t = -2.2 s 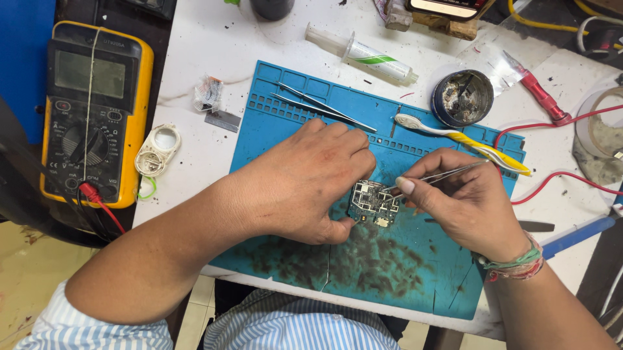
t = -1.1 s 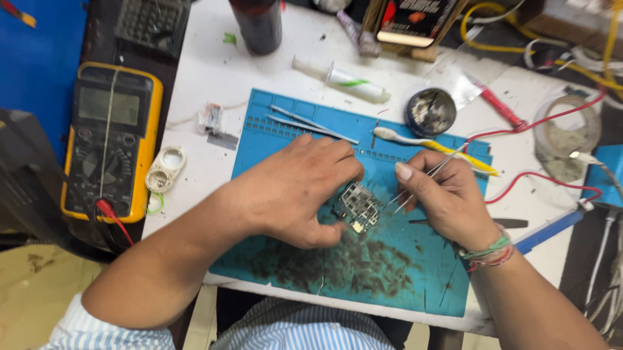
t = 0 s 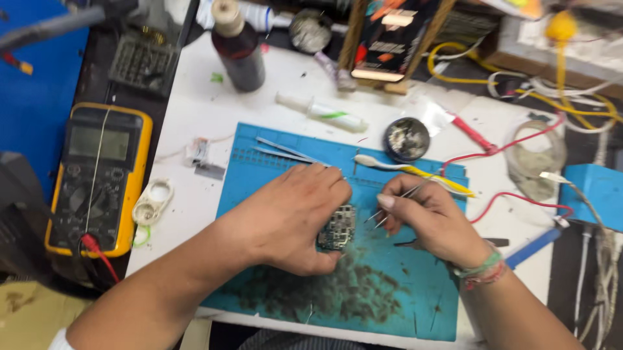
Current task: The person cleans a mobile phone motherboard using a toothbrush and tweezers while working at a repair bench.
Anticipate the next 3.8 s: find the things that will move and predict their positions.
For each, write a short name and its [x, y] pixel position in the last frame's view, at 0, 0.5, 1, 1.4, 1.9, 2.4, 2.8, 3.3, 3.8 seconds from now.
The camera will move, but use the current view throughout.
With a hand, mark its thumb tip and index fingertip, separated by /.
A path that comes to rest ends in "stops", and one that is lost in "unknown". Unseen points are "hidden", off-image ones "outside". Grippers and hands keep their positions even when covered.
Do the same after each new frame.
curved metal tweezers with holes: [409, 194] [399, 202] [398, 205] [398, 209] [395, 208] [396, 151] [396, 90] [366, 109] [440, 121]
left hand: [332, 257]/[334, 205] [323, 246]/[329, 200] [324, 248]/[329, 203] [324, 250]/[328, 205] [324, 250]/[327, 205] [323, 255]/[329, 206] stops
right hand: [385, 198]/[385, 215] [376, 213]/[377, 212] [376, 219]/[377, 218] [375, 221]/[377, 220] [374, 222]/[375, 219] [389, 150]/[395, 153] [395, 96]/[393, 88] [364, 104]/[369, 101] [416, 114]/[408, 114]

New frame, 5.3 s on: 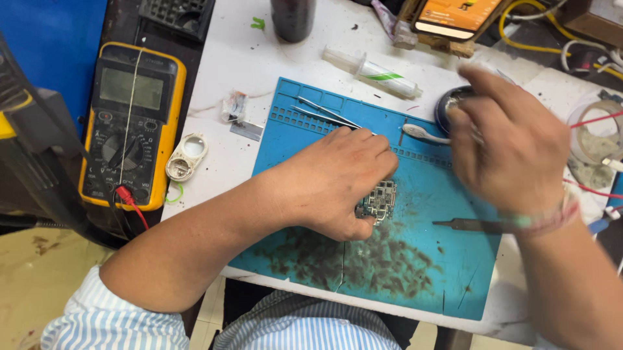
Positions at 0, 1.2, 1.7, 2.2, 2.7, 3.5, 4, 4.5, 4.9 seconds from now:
phone motherboard: [379, 201] [379, 202] [379, 200] [379, 200] [379, 200] [376, 193] [363, 192] stops
curved metal tweezers with holes: hidden [462, 190] [447, 194] [441, 195] [443, 193] [400, 177] [395, 169] [391, 164] [388, 166]
left hand: [366, 224]/[379, 176] [368, 223]/[379, 178] [368, 221]/[378, 176] [369, 220]/[380, 174] [371, 221]/[381, 176] [361, 217]/[384, 172] [355, 221]/[373, 169] [349, 213]/[372, 164] [347, 213]/[373, 162]
right hand: [457, 114]/[459, 120] [437, 193]/[432, 193] [424, 200]/[423, 202] [418, 201]/[417, 202] [418, 202]/[416, 199] [378, 160]/[377, 157] unknown

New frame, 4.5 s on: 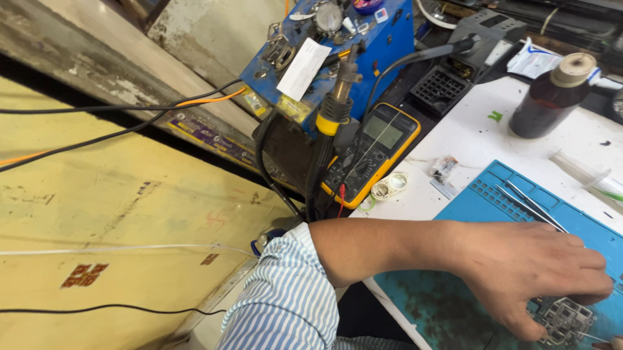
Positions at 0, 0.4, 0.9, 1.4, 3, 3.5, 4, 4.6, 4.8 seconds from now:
phone motherboard: [565, 321] [563, 318] [557, 319] [569, 329] [583, 342] [579, 338] [572, 336] stops
curved metal tweezers with holes: [602, 339] [596, 338] outside outside outside outside outside outside outside
left hand: [531, 329]/[592, 297] [531, 326]/[596, 293] [530, 327]/[576, 293] [544, 335]/[588, 302] outside [576, 327]/[601, 307] [557, 329]/[591, 309] [556, 328]/[586, 308] [556, 328]/[586, 308]
right hand: [601, 324]/[593, 328] [600, 320]/[585, 324] outside outside outside outside outside outside outside

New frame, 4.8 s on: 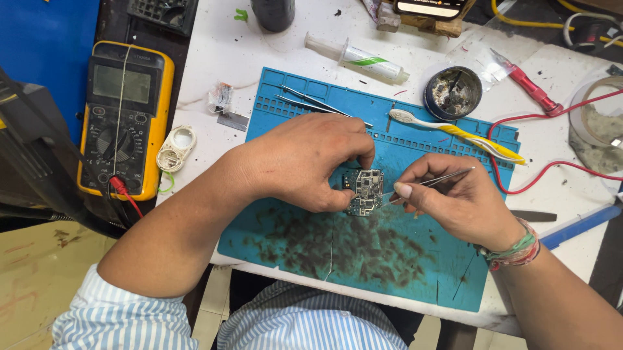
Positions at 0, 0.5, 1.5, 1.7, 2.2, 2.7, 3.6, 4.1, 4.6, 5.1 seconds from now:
right hand: [404, 191]/[402, 192] [404, 190]/[402, 191] [411, 191]/[407, 188] [408, 177]/[410, 174] [403, 174]/[403, 175] [416, 167]/[415, 170] [401, 196]/[401, 195] stops

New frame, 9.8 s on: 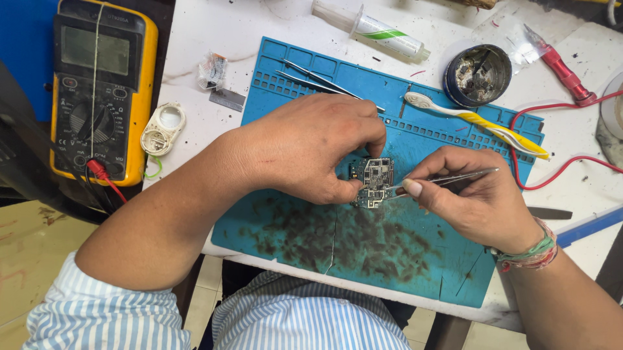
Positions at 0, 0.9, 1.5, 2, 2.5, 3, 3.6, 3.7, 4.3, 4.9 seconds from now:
phone motherboard: [372, 182] [372, 182] [372, 182] [371, 182] [371, 181] [363, 180] stops
curved metal tweezers with holes: [442, 180] [444, 180] [444, 181] [443, 180] [442, 180] [513, 161] [593, 11] [575, 47] [467, 161] [451, 173]
right hand: [414, 190]/[413, 190] [415, 189]/[414, 189] [416, 189]/[414, 189] [415, 189]/[414, 189] [414, 189]/[413, 189] [476, 141]/[457, 140] [567, 8]/outside [554, 50]/[559, 23] [436, 140]/[425, 123] [420, 192]/[409, 177]

